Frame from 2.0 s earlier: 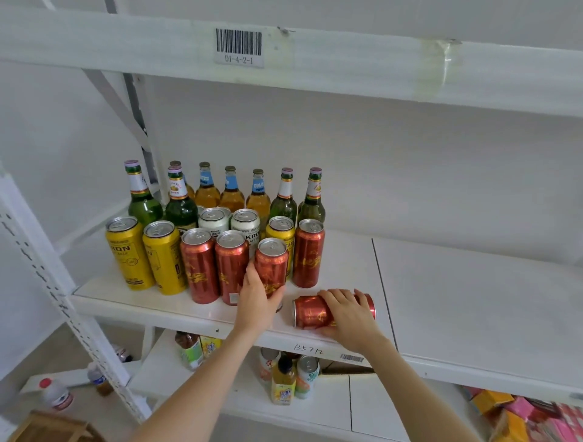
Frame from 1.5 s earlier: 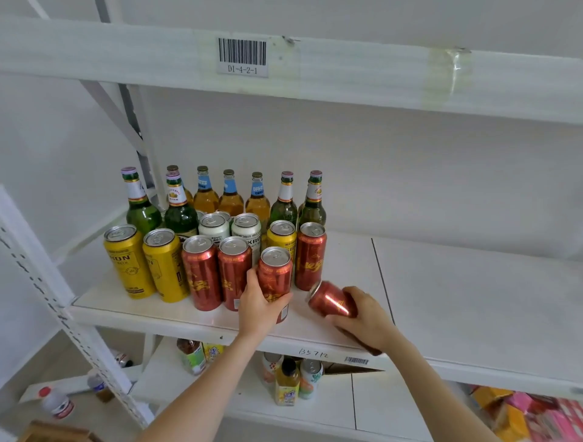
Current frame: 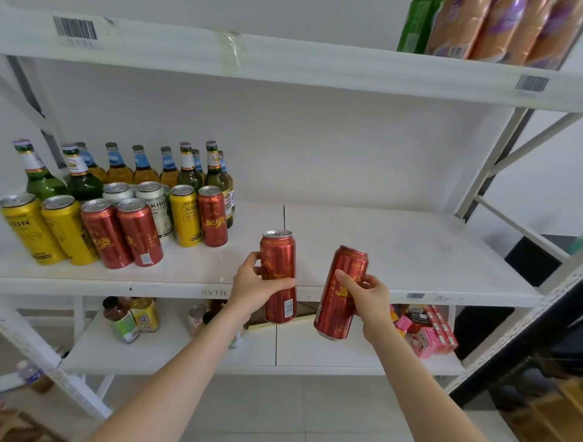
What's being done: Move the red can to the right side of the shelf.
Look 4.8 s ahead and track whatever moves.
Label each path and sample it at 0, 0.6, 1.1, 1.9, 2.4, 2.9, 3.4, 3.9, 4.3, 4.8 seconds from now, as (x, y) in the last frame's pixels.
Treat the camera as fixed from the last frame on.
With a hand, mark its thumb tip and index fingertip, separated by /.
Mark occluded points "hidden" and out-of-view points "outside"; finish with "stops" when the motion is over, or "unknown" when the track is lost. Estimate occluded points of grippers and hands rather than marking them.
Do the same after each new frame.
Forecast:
red can: (279, 276) (361, 258) (442, 258) (470, 228) (451, 215) (444, 215) (449, 217) (457, 229) (476, 234) (475, 224)
red can: (341, 293) (414, 274) (494, 273) (498, 235) (470, 214) (459, 207) stops
left hand: (296, 278)/(272, 256) (378, 260)/(355, 239) (463, 263)/(434, 243) (493, 233)/(462, 217) (470, 221)/(446, 204) (459, 222)/(440, 205) (466, 224)/(445, 207) (477, 235)/(460, 215) (498, 232)/(478, 221) (491, 224)/(474, 218)
right hand: (336, 272)/(347, 274) (412, 255)/(420, 258) (498, 254)/(500, 254) (502, 220)/(506, 221) (472, 204)/(478, 201) (458, 203)/(469, 196) (462, 232)/(468, 220) (459, 249)/(458, 232) (473, 251)/(475, 236) (471, 241)/(479, 226)

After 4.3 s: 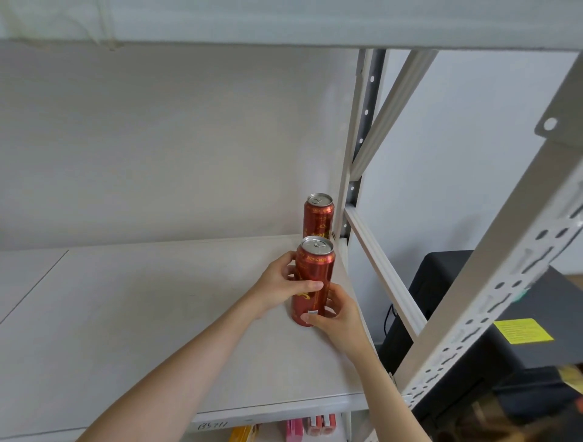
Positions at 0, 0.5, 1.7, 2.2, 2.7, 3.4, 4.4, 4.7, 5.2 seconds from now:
red can: (312, 281) (323, 260) (323, 248) stops
left hand: (323, 287)/(312, 262) (330, 265)/(318, 252) (320, 257)/(310, 244) (267, 307)/(257, 279) (227, 385)/(222, 347) outside outside outside outside
right hand: (302, 313)/(316, 282) (313, 290)/(328, 264) (313, 279)/(332, 258) (318, 317)/(340, 288) (288, 384)/(307, 336) outside outside outside outside

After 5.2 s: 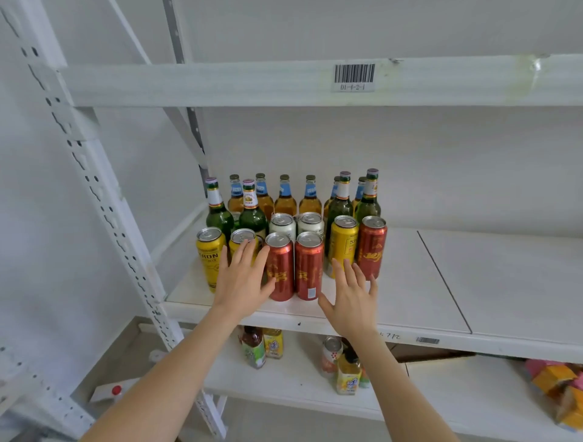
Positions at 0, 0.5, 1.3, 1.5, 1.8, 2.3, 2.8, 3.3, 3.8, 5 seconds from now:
red can: (280, 267) (282, 268) (281, 274) (283, 276) (287, 299) (338, 339) (455, 360) (562, 345) outside outside
red can: (309, 266) (309, 265) (325, 275) (329, 286) (338, 306) (420, 346) outside outside outside outside
left hand: (274, 277)/(263, 246) (288, 260)/(278, 230) (296, 272)/(284, 241) (296, 274)/(283, 242) (300, 298)/(287, 261) (357, 334)/(338, 294) (486, 355)/(451, 311) outside/(565, 294) outside outside
right hand: (318, 289)/(336, 263) (301, 277)/(316, 252) (315, 284)/(330, 263) (319, 294)/(335, 271) (327, 312)/(345, 290) (397, 340)/(415, 319) (551, 361)/(564, 339) outside outside outside

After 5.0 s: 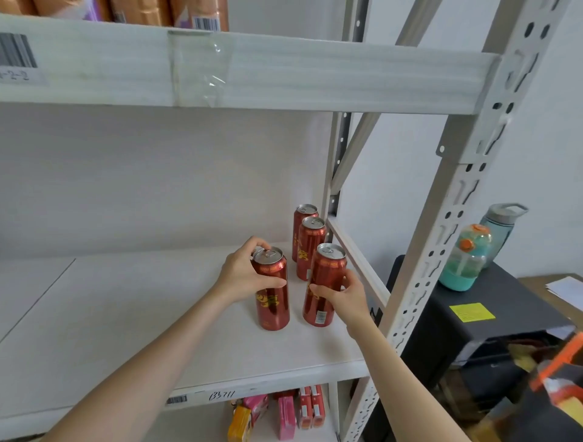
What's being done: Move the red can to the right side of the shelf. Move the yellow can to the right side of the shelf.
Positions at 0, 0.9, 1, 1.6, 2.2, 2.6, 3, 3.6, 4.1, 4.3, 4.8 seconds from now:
red can: (271, 289) (275, 283) (275, 282) (281, 292) (319, 301) (323, 292) (322, 289) stops
red can: (324, 285) (317, 270) (316, 262) stops
left hand: (285, 283)/(271, 253) (288, 280)/(276, 250) (285, 279)/(276, 250) (293, 285)/(280, 262) (328, 298)/(316, 275) (332, 288)/(317, 271) (334, 283)/(317, 268) (298, 295)/(290, 279) (233, 355)/(231, 320) (192, 401)/(189, 354) outside
right hand: (310, 286)/(329, 270) (306, 279)/(329, 263) (311, 288)/(334, 273) (280, 323)/(297, 294) (309, 324)/(327, 299) (314, 314)/(330, 291) (315, 312)/(331, 289) (317, 322)/(346, 302) (279, 369)/(300, 331) (242, 411)/(264, 360) outside/(113, 427)

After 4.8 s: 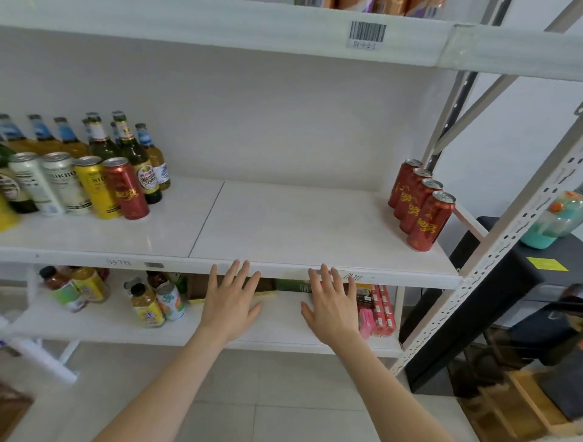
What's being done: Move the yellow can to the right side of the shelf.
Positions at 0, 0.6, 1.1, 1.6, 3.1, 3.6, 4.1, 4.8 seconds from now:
yellow can: (5, 214) (5, 214) (5, 214) (5, 214) (2, 210) outside outside (73, 257)
left hand: (263, 298)/(258, 268) (121, 287)/(121, 259) (32, 257)/(33, 232) outside outside outside outside outside
right hand: (302, 300)/(313, 268) (160, 281)/(174, 253) (72, 255)/(90, 226) outside outside outside outside (31, 247)/(65, 241)

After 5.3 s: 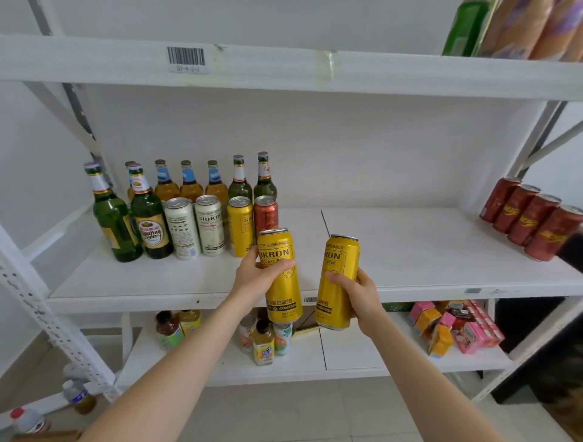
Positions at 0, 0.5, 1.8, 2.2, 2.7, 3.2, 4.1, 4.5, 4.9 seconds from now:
yellow can: (280, 276) (378, 263) (495, 225) (488, 207) (477, 203) (475, 205) (477, 210) (499, 217) (507, 216)
yellow can: (337, 282) (436, 269) (552, 220) (528, 201) (507, 193) (500, 193) (530, 182) stops
left hand: (293, 259)/(276, 244) (387, 249)/(367, 236) (501, 222)/(480, 212) (496, 207)/(471, 200) (481, 207)/(461, 198) (480, 209)/(459, 201) (479, 208)/(461, 208) (508, 213)/(484, 214) (513, 212)/(494, 213)
right hand: (327, 274)/(336, 266) (413, 263)/(418, 257) (512, 227)/(513, 221) (492, 212)/(496, 205) (474, 204)/(481, 196) (468, 204)/(474, 197) (469, 232)/(470, 218) (487, 237)/(490, 224) (493, 234)/(500, 221)

